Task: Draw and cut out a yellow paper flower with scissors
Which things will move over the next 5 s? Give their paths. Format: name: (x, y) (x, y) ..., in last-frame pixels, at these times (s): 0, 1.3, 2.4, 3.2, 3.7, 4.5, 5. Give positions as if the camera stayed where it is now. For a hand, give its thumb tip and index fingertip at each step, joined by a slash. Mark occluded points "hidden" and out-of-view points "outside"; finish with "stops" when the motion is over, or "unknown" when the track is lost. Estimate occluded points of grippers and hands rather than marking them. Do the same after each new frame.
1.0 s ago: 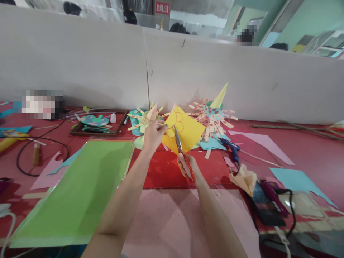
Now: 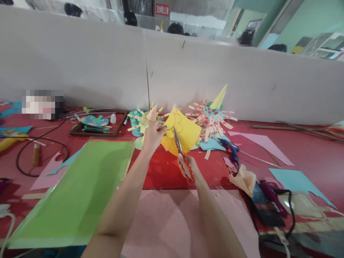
yellow paper with flower outline: (181, 131) (184, 129) (177, 123) (177, 125) (178, 123) (182, 125) (182, 125)
red and yellow handled scissors: (181, 153) (185, 152) (186, 153) (187, 154) stops
left hand: (165, 128)/(166, 126) (171, 131)/(170, 130) (183, 142)/(181, 141) (181, 137)/(181, 129) (176, 131)/(177, 133) (188, 136)/(185, 144) (188, 136)/(185, 143)

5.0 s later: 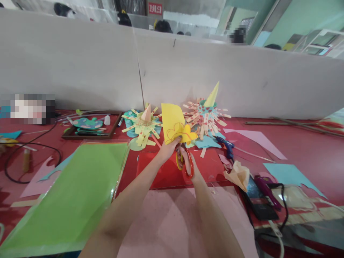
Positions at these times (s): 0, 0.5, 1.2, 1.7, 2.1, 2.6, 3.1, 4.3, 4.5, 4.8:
yellow paper with flower outline: (175, 125) (178, 126) (178, 126) (178, 126) (179, 125) (179, 124) (178, 124) (185, 127) (186, 128) (181, 128)
left hand: (182, 135)/(179, 142) (184, 138)/(180, 143) (185, 138)/(182, 141) (185, 137)/(180, 145) (184, 136)/(180, 144) (181, 133)/(179, 141) (179, 131)/(177, 139) (166, 126)/(167, 132) (165, 125)/(164, 132) (163, 125)/(161, 132)

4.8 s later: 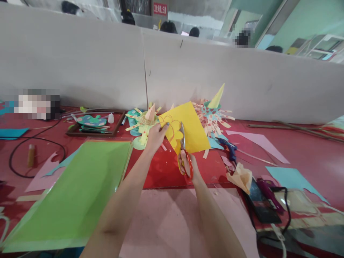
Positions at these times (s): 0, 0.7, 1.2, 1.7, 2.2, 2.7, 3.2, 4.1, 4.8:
yellow paper with flower outline: (185, 128) (178, 127) (180, 125) (182, 126) (186, 132) (185, 133) (184, 133) (182, 133) (188, 130)
left hand: (168, 124)/(165, 132) (162, 122)/(158, 129) (168, 124)/(166, 130) (169, 124)/(166, 130) (173, 126)/(170, 132) (172, 127)/(168, 133) unknown
right hand: (180, 150)/(180, 158) (179, 152)/(179, 160) (185, 149)/(179, 156) (185, 148)/(179, 157) (186, 148)/(180, 155) (185, 149)/(180, 156) (184, 149)/(180, 157) (182, 150)/(181, 158) (187, 148)/(184, 156)

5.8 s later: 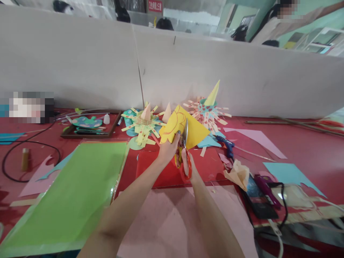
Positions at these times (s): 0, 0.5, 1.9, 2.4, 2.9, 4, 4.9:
left hand: (178, 132)/(179, 141) (179, 132)/(178, 143) (175, 129)/(175, 142) (172, 126)/(172, 137) (171, 127)/(172, 138) (177, 132)/(174, 143) (177, 132)/(175, 144)
right hand: (183, 148)/(176, 155) (182, 148)/(178, 155) (180, 149)/(179, 157) (177, 150)/(179, 157) (176, 150)/(178, 157) (184, 148)/(175, 153) (185, 147)/(178, 154)

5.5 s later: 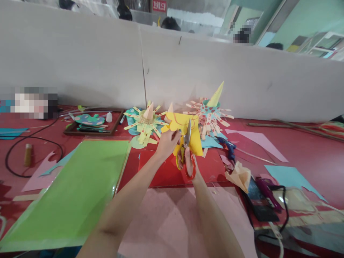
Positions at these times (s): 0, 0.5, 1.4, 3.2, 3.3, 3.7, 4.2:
yellow paper with flower outline: (183, 130) (180, 130) (177, 129) (168, 132) (169, 132) (178, 130) (177, 132)
left hand: (179, 132)/(177, 144) (178, 129)/(176, 140) (174, 129)/(174, 137) (157, 121)/(157, 118) (159, 123)/(158, 120) (170, 138)/(170, 132) (170, 128)/(167, 134)
right hand: (187, 147)/(180, 155) (185, 147)/(180, 156) (179, 150)/(177, 158) unknown

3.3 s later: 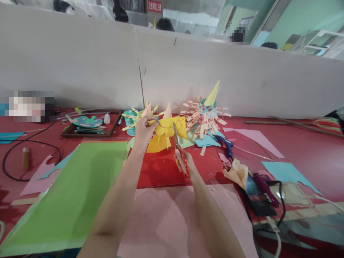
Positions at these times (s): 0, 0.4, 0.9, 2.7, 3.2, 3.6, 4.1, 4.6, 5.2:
yellow paper with flower outline: (167, 132) (176, 130) (175, 131) (181, 137) stops
red and yellow handled scissors: hidden (182, 152) (180, 150) hidden hidden hidden (183, 159) stops
left hand: (157, 123)/(156, 120) (168, 138)/(168, 132) (168, 128)/(165, 134) (180, 138)/(176, 145) (182, 138)/(176, 145) (182, 136)/(176, 145) (178, 133)/(176, 144) (175, 132)/(174, 140) (175, 132)/(175, 139)

